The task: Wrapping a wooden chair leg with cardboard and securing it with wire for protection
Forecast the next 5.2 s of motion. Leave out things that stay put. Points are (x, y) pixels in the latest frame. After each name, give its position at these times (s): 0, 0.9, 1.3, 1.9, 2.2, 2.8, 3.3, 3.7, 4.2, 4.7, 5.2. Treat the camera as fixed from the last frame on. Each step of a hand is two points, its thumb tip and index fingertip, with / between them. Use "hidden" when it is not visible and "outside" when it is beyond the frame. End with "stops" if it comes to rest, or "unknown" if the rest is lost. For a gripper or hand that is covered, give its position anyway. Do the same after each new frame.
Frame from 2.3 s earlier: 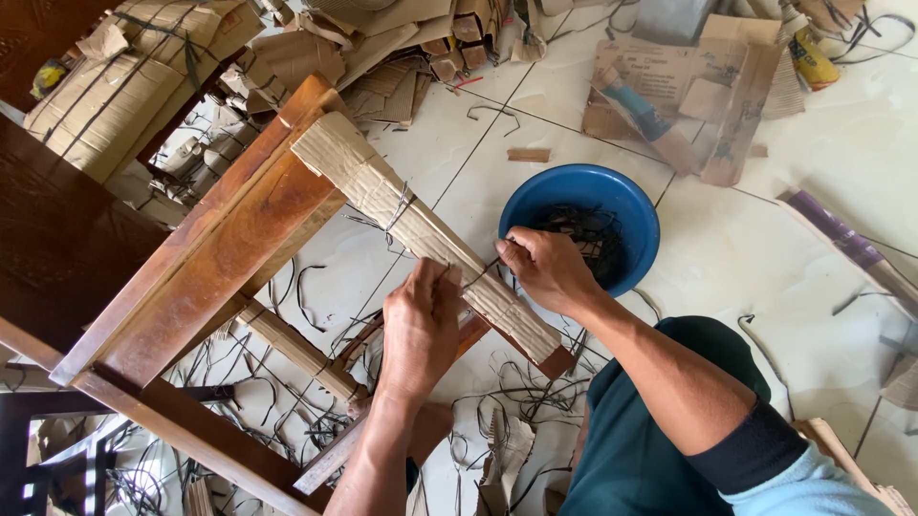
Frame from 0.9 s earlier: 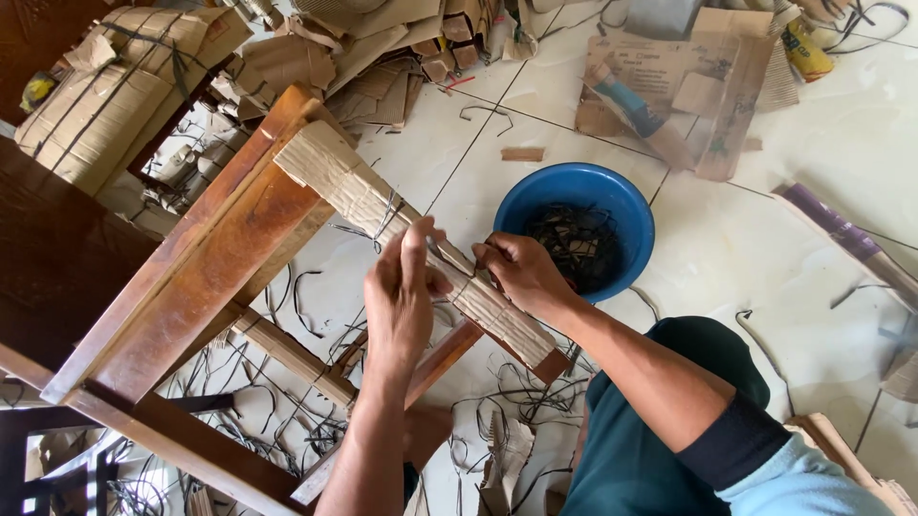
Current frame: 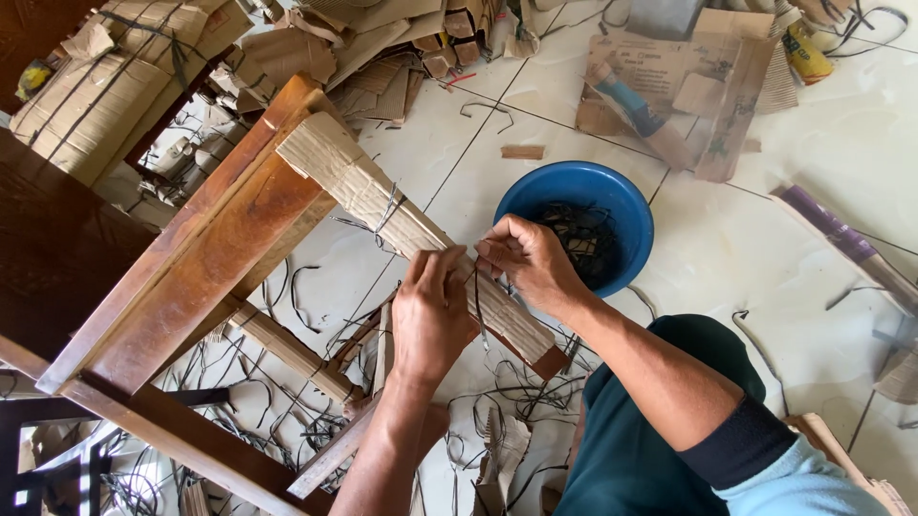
thin black tie cord: (478, 280) (489, 242) (490, 243) (494, 247) (493, 248) (492, 250) (485, 254) (482, 256) (483, 259) (481, 262) (475, 267)
left hand: (457, 280)/(465, 253) (480, 245)/(478, 248) (481, 245)/(482, 250) (490, 253)/(479, 254) (487, 251)/(482, 254) (483, 257)/(486, 255) (476, 264)/(477, 234) (475, 266)/(468, 221) (471, 270)/(462, 218) (467, 273)/(455, 222) (460, 290)/(447, 247)
right hand: (476, 248)/(479, 250) (490, 247)/(495, 250) (497, 240)/(498, 248) (493, 240)/(498, 245) (496, 249)/(495, 250) (496, 264)/(489, 257) (491, 263)/(488, 255) (492, 263)/(486, 264) (482, 246)/(480, 264) (483, 242)/(481, 260) (483, 239)/(480, 255)

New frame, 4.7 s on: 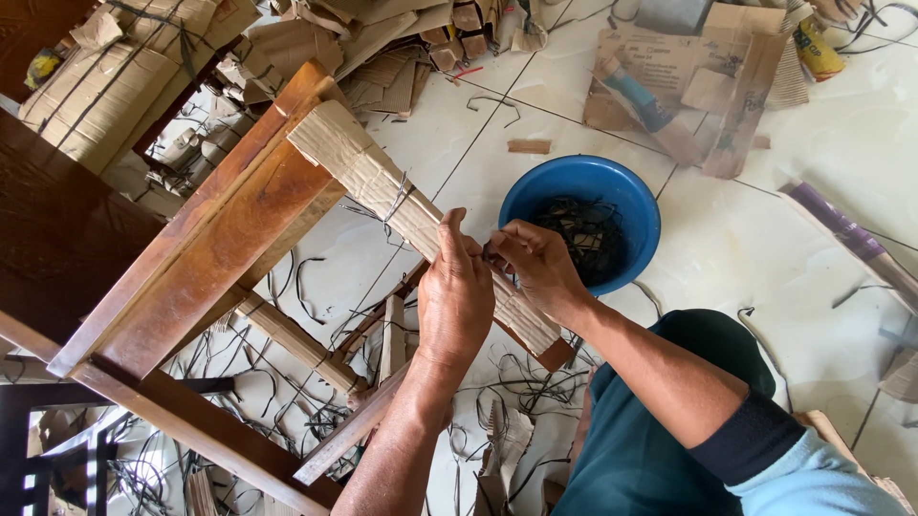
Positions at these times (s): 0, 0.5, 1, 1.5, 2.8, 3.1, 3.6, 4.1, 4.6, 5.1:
wooden chair: (215, 255) (215, 255) (215, 255) (215, 255) (215, 255) (215, 255) (204, 260) (194, 267) (198, 257) (200, 261)
folded cardboard strip: (416, 219) (416, 219) (416, 219) (416, 219) (416, 219) (416, 219) (407, 224) (387, 208) (400, 204) (413, 192)
thin black tie cord: (486, 255) (479, 261) (480, 265) (478, 269) (485, 257) (487, 264) (450, 268) stops
left hand: (472, 265)/(461, 214) (465, 282)/(453, 239) (467, 293)/(457, 255) (468, 292)/(455, 253) (476, 263)/(479, 265) (479, 275)/(484, 277) (388, 390)/(375, 381) (289, 450)/(229, 466) (282, 447)/(283, 455) (289, 444)/(301, 450)
right hand: (489, 235)/(486, 253) (489, 232)/(485, 248) (490, 227)/(482, 240) (493, 249)/(492, 251) (494, 227)/(490, 247) (487, 231)/(480, 258) (493, 273)/(492, 279) (471, 311)/(472, 283) (492, 318)/(485, 288) (501, 301)/(507, 276)

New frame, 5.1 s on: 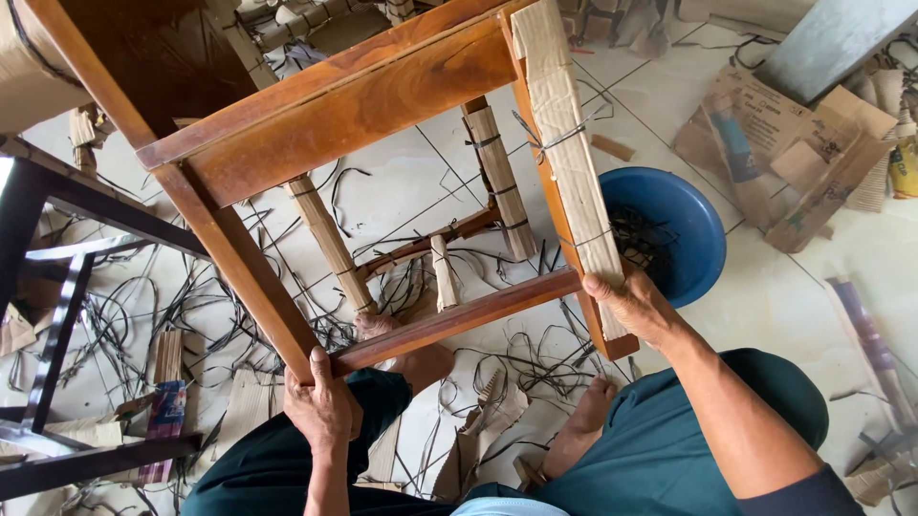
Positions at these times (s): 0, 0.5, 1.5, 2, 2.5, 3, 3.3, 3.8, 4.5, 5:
wooden chair: (351, 123) (356, 138) (362, 222) (380, 203) (363, 199) stops
folded cardboard strip: (568, 146) (575, 189) (571, 211) stops
long torn cardboard piece: (480, 433) (480, 433) (480, 433) (507, 378) (564, 352) (442, 324) (419, 303) (448, 340) (456, 359) (476, 359)
left hand: (317, 350)/(318, 362) (322, 343)/(321, 354) (327, 324)/(325, 334) (331, 327)/(303, 335) (520, 395)/(513, 397) (465, 346)/(469, 352) (423, 327)/(431, 335) (394, 319)/(386, 313) (357, 345)/(366, 354) (346, 377)/(324, 383)
right hand: (590, 285)/(585, 268) (613, 235)/(584, 238) (508, 382)/(520, 378) (561, 335)/(563, 323) (611, 345)/(616, 334) (530, 361)/(521, 363) (510, 376)/(504, 357) (554, 375)/(540, 375) (567, 344)/(572, 363) (583, 334)/(582, 350)

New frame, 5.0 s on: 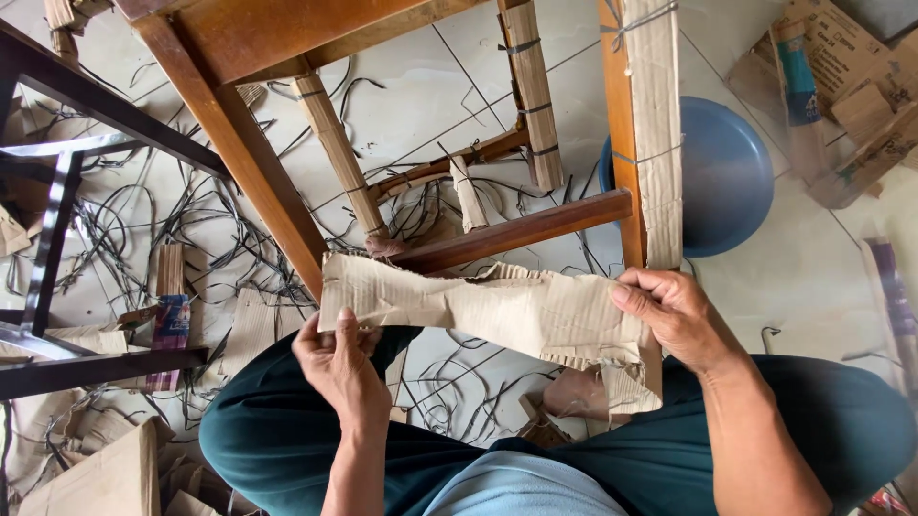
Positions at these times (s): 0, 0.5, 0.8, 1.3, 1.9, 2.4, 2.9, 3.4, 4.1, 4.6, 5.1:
long torn cardboard piece: (488, 310) (573, 362) (579, 374) (542, 358) (520, 339) (534, 287) (515, 245) (486, 247) (489, 234) (475, 234) (469, 241)
short cardboard scrap: hidden hidden hidden hidden (622, 332) (584, 313) (546, 295) stops
left hand: (344, 312)/(319, 318) (550, 328)/(541, 325) (576, 334)/(562, 338) (547, 318)/(538, 328) (518, 291)/(510, 298) (433, 319)/(431, 308) (422, 229)/(400, 240) (415, 230)/(399, 225) (451, 275)/(434, 219) (448, 273)/(432, 217) (381, 268)/(377, 226)
right hand: (613, 293)/(609, 311) (574, 307)/(588, 335) (573, 308)/(587, 340) (552, 299)/(558, 316) (527, 333)/(520, 314) (645, 248)/(634, 255) (628, 236)/(650, 210) (513, 244)/(502, 209) (547, 220)/(542, 176) (486, 255)/(480, 191) (514, 246)/(519, 191)

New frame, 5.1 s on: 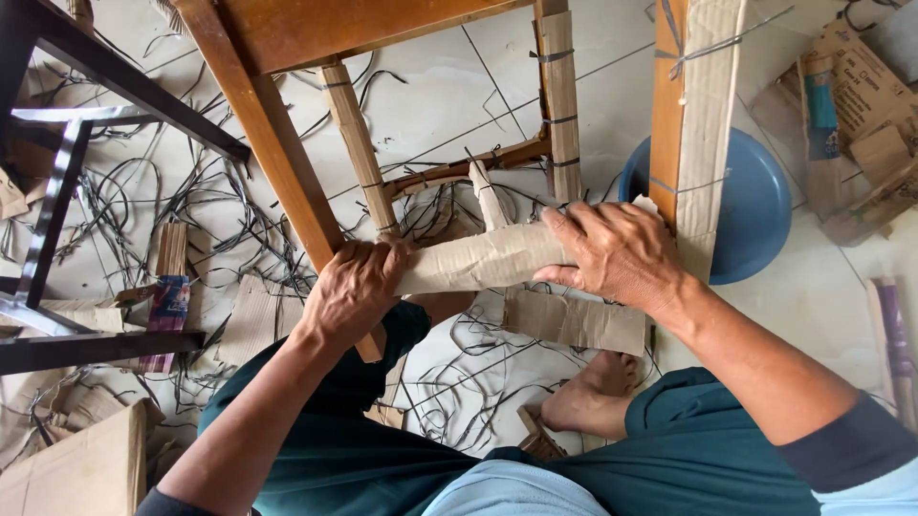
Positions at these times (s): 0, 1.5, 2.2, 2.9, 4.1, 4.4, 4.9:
blue plastic basin: (710, 206) (710, 206) (712, 216) (549, 307) (547, 327) stops
long torn cardboard piece: (495, 257) (489, 270) (500, 263) (503, 265) (510, 264) (508, 264) (503, 275)
left hand: (402, 276)/(402, 233) (539, 260)/(528, 253) (540, 247)/(540, 244) (546, 263)/(541, 242) (564, 264)/(546, 245) (566, 270)/(547, 245) (588, 260)/(549, 246)
right hand: (542, 267)/(552, 212) (566, 251)/(549, 221) (649, 273)/(646, 271) (491, 379)/(493, 370) (563, 285)/(564, 289) (580, 268)/(567, 285) (579, 256)/(590, 287)

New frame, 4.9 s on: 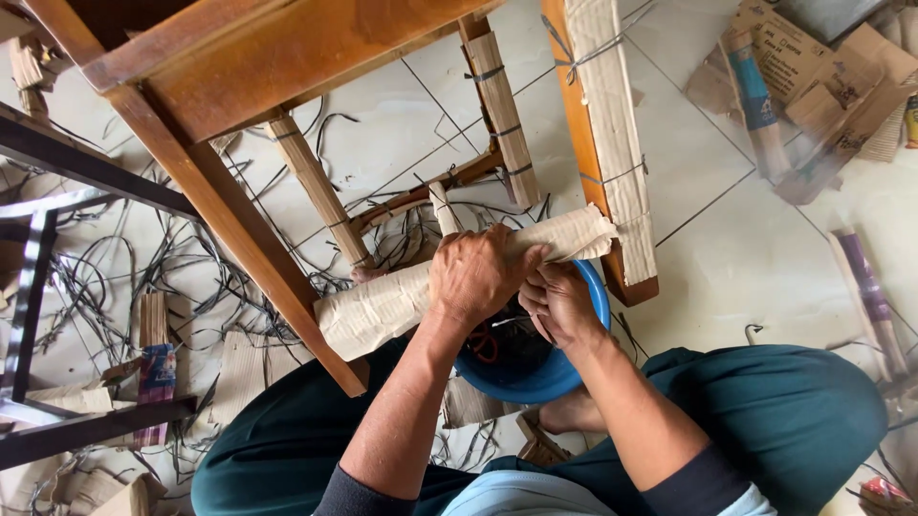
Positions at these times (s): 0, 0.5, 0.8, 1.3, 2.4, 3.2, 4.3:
thin black tie cord: (516, 318) (564, 281) (557, 280) (533, 302) (537, 297) (557, 293) (540, 256)
left hand: (538, 251)/(503, 245) (542, 268)/(508, 244) (543, 268)/(510, 243) (536, 263)/(520, 239) (530, 269)/(506, 230) (535, 267)/(534, 221) (539, 252)/(521, 271)
right hand: (534, 249)/(549, 277) (592, 236)/(565, 258) (596, 230)/(576, 265) (558, 241)/(565, 267) (533, 256)/(534, 261) (537, 284)/(533, 295) (550, 257)/(544, 251)

